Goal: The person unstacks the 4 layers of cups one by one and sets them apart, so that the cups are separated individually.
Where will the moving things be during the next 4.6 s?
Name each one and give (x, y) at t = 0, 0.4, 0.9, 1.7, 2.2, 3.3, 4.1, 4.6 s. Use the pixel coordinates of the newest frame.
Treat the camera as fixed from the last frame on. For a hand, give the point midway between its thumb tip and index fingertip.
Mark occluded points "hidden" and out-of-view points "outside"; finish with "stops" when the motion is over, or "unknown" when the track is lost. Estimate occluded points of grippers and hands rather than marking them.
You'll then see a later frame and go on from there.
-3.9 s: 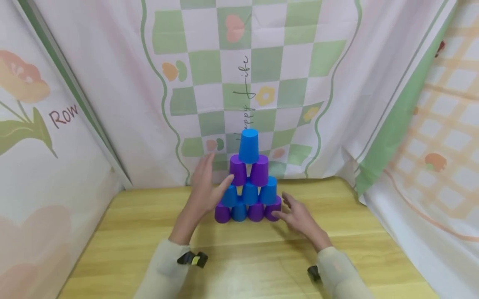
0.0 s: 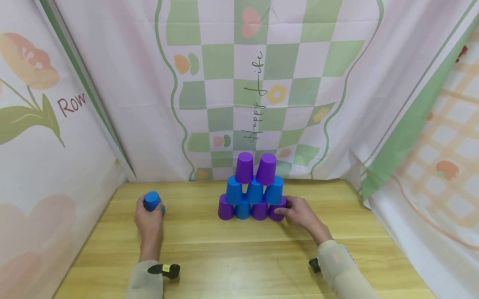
left hand: (163, 200) (163, 202) (163, 202) (160, 202) (162, 195) (205, 181) (244, 164) (252, 158)

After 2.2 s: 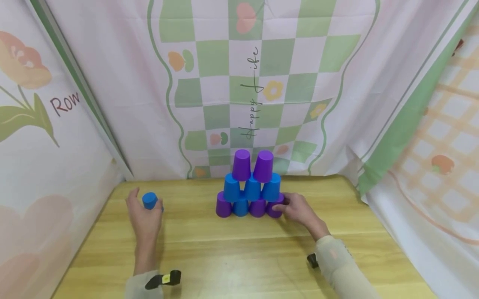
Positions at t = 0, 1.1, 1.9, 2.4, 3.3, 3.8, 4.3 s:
left hand: (159, 193) (201, 180) (241, 162) (249, 156) (253, 158) (253, 157) (247, 159)

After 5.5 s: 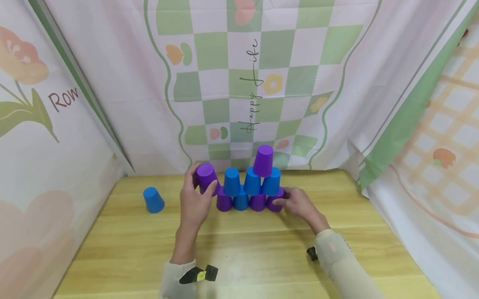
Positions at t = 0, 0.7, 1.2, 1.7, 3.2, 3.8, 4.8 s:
purple plastic cup: (207, 179) (193, 188) (183, 192) (175, 194) stops
left hand: (218, 172) (203, 182) (194, 188) (187, 191) (180, 191) stops

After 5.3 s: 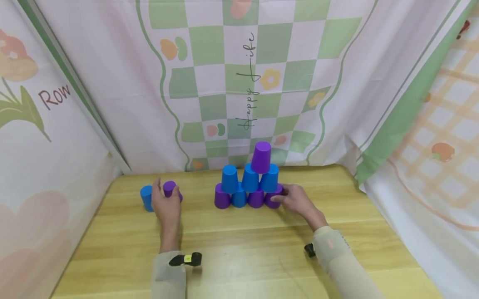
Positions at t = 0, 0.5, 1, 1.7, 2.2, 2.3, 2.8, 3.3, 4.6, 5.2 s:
left hand: (178, 183) (186, 175) (203, 170) (235, 160) (250, 157) (252, 157) (264, 152) (270, 151) stops

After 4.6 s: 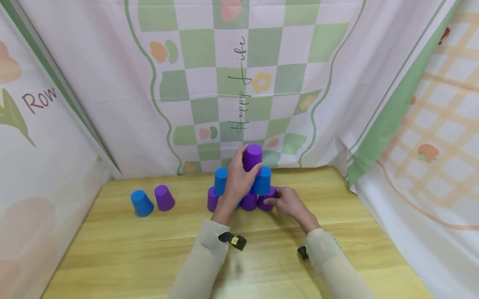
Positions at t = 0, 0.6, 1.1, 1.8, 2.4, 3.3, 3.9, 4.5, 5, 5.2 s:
purple plastic cup: (253, 159) (251, 160) (246, 164) (219, 177) (187, 187) (161, 207) (142, 214) stops
left hand: (264, 153) (262, 155) (258, 159) (231, 172) (198, 180) (172, 202) (155, 212) stops

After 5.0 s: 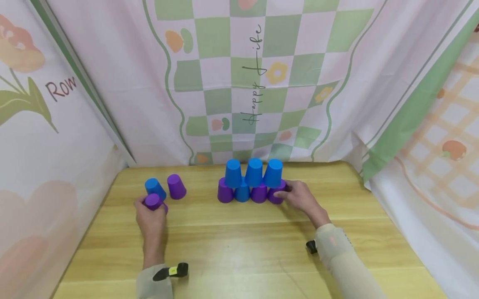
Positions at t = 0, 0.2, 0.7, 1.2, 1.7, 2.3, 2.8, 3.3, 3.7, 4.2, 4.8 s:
left hand: (165, 203) (165, 203) (164, 202) (165, 202) (164, 203) (163, 198) (159, 189) (173, 180) (197, 178) (225, 175) (239, 168)

